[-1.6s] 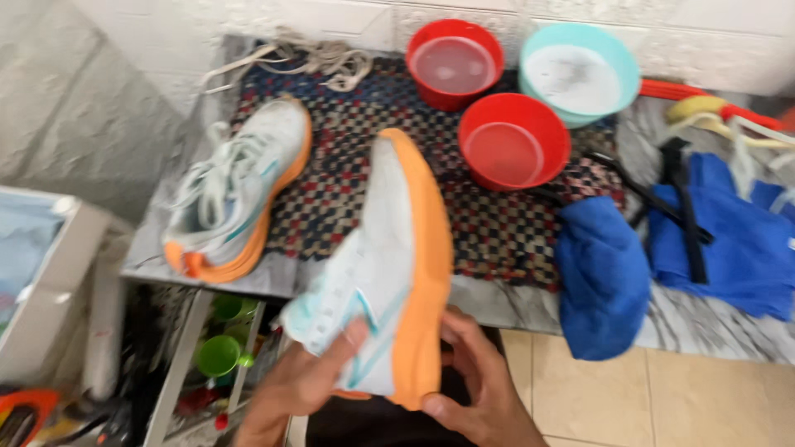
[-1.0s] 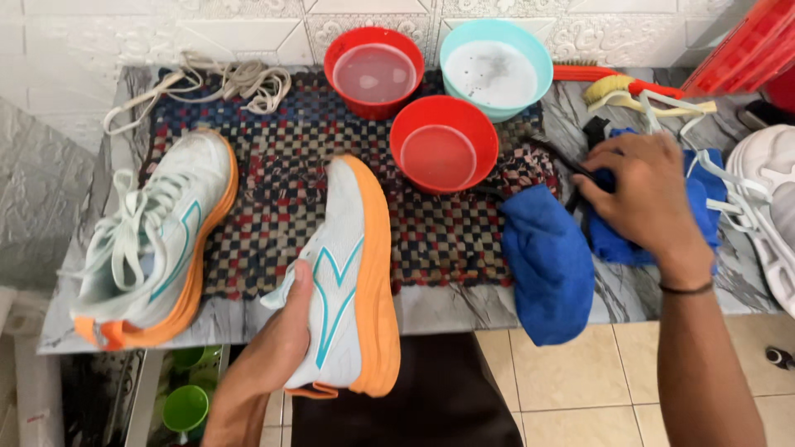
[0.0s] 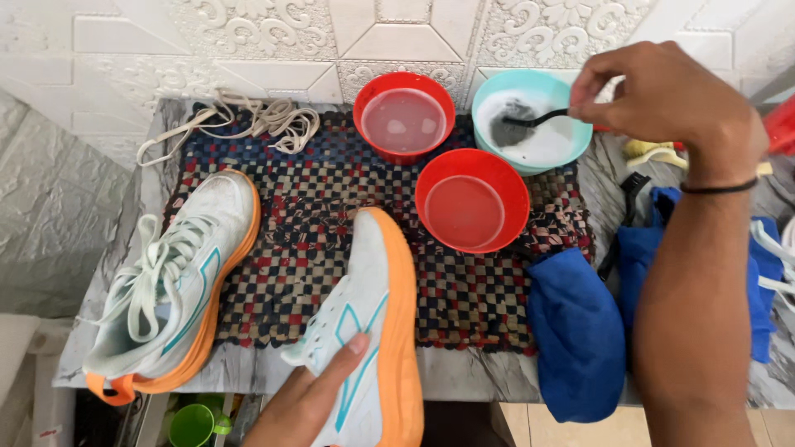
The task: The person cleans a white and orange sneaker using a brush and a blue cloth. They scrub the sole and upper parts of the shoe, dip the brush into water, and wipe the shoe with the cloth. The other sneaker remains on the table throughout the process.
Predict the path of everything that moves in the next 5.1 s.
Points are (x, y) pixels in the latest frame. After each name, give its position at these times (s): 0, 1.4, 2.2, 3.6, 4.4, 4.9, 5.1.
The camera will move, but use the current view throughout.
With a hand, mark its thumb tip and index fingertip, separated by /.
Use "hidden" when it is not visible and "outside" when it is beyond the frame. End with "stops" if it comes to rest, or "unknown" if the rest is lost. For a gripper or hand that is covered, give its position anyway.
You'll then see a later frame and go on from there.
unlaced white and orange sneaker: (370, 335) (377, 340) (376, 344) (373, 377) stops
black cleaning brush: (569, 113) (485, 82) (509, 198) (420, 290) (417, 308) (425, 305) (450, 222)
left hand: (371, 444)/(359, 339) (379, 350)/(384, 357) (378, 343)/(395, 300) (369, 392)/(376, 342) (370, 389)/(378, 341) (374, 388)/(382, 362) (371, 385)/(386, 332)
right hand: (594, 114)/(583, 116) (496, 94)/(480, 67) (516, 205)/(510, 203) (416, 275)/(450, 295) (410, 295)/(447, 316) (408, 305)/(444, 292) (436, 215)/(470, 250)

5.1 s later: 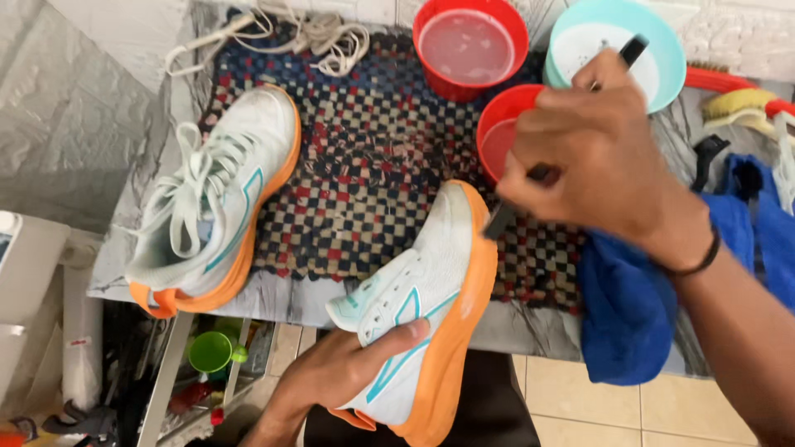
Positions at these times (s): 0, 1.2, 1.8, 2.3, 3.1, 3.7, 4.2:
unlaced white and orange sneaker: (425, 317) (422, 315) (423, 315) (427, 314) (444, 315) (431, 289) (427, 295)
black cleaning brush: (562, 143) (562, 188) (557, 216) (533, 248) (514, 320) (524, 277) (536, 237)
left hand: (425, 323)/(431, 274) (423, 326)/(426, 285) (418, 340)/(430, 292) (429, 326)/(426, 278) (444, 333)/(430, 293) (430, 298)/(439, 256) (431, 302)/(438, 264)
right hand: (519, 146)/(555, 188) (501, 232)/(530, 249) (510, 243)/(545, 256) (510, 247)/(534, 267) (476, 336)/(521, 271) (478, 288)/(531, 266) (496, 242)/(520, 274)

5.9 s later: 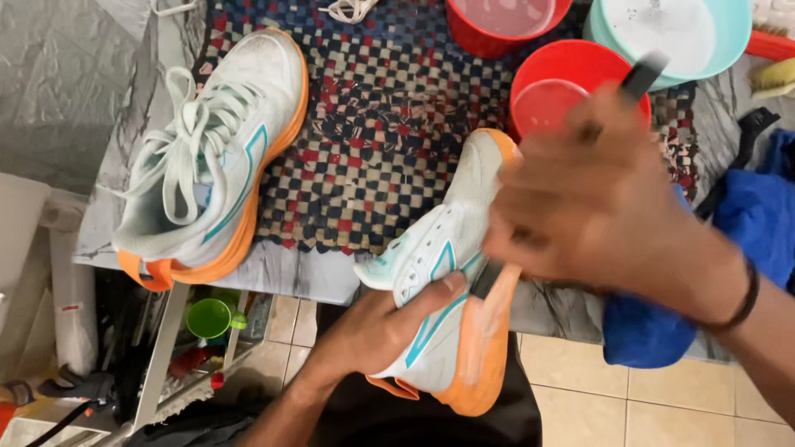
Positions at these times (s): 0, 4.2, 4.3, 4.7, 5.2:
black cleaning brush: (565, 180) (530, 306) (580, 218) (561, 254) (574, 275)
left hand: (457, 284)/(469, 246) (461, 284)/(465, 248) (462, 280)/(478, 246) (464, 281)/(472, 240) (462, 282)/(476, 264)
right hand: (502, 239)/(524, 259) (560, 248)/(544, 225) (512, 275)/(531, 263) (499, 295)/(507, 206) (515, 276)/(558, 288)

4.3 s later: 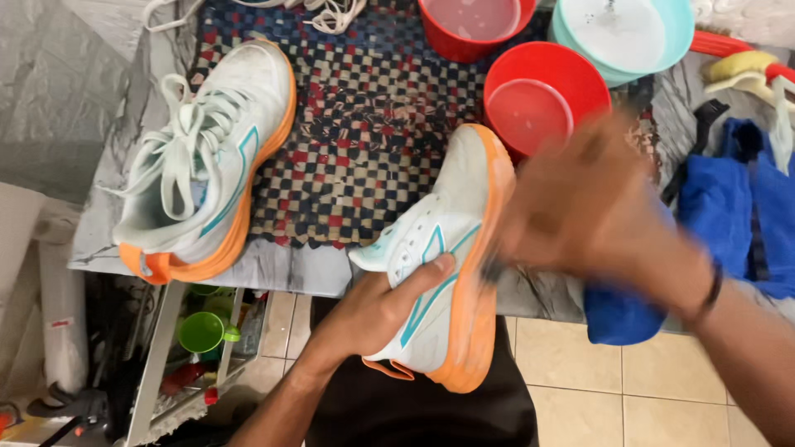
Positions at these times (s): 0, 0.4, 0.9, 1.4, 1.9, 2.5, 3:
black cleaning brush: (553, 199) (537, 233) (550, 249) (544, 202) (532, 203) (556, 170) (554, 208)
left hand: (449, 261)/(463, 233) (450, 261)/(457, 229) (449, 263)/(462, 250) (451, 259)/(464, 227) (448, 259)/(451, 222) stops
right hand: (495, 256)/(512, 244) (485, 275)/(487, 193) (496, 252)/(537, 262) (511, 200)/(544, 217) (485, 229)/(536, 204) (481, 258)/(520, 226) (481, 277)/(505, 261)

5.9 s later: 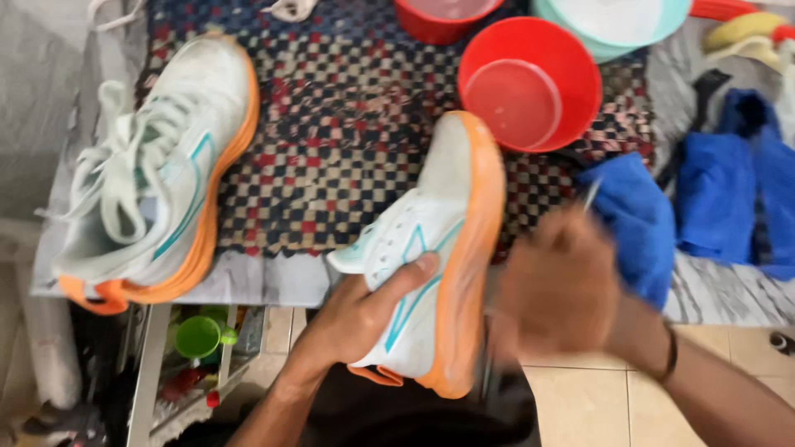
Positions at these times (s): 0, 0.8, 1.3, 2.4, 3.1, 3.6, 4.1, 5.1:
unlaced white and orange sneaker: (432, 258) (436, 283) (417, 306) (380, 283) (372, 279) (379, 277) stops
black cleaning brush: (534, 292) (596, 215) stops
blue wiping cloth: (631, 230) (643, 274) (480, 208) (413, 252) (406, 319) (414, 338) (453, 313) (416, 346)
left hand: (433, 260)/(443, 216) (436, 291)/(444, 235) (412, 326)/(391, 279) (366, 279)/(376, 223) (366, 283)/(390, 237) (372, 282)/(378, 224) (368, 278)/(396, 236) (368, 281)/(387, 230)
right hand: (503, 307)/(551, 300) (663, 286)/(664, 238) (489, 225)/(455, 163) (451, 269)/(420, 243) (465, 308)/(432, 303) (449, 359)/(428, 345) (489, 345)/(469, 330) (440, 404)/(426, 370)

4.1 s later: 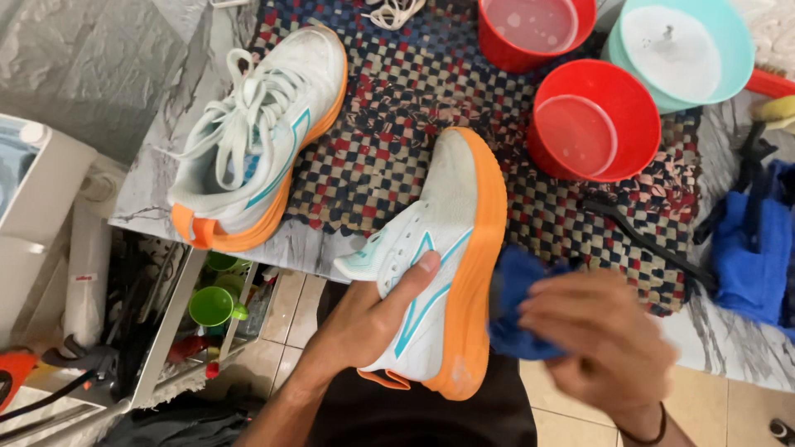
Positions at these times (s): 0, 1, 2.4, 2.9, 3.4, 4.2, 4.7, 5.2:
unlaced white and orange sneaker: (441, 267) (439, 267) (421, 223) (442, 210) (429, 218) (501, 262) (501, 297) (488, 289)
blue wiping cloth: (522, 304) (481, 329) (638, 291) (657, 279) (657, 279) (657, 279) (657, 279) (646, 295)
left hand: (433, 265)/(455, 235) (433, 268)/(447, 229) (409, 219)/(415, 174) (431, 211)/(434, 175) (412, 226)/(409, 189) (454, 422)/(476, 410) (489, 278)/(477, 189) (457, 250)/(445, 175)
right hand: (535, 347)/(515, 331) (478, 395)/(468, 362) (620, 300)/(618, 267) unknown

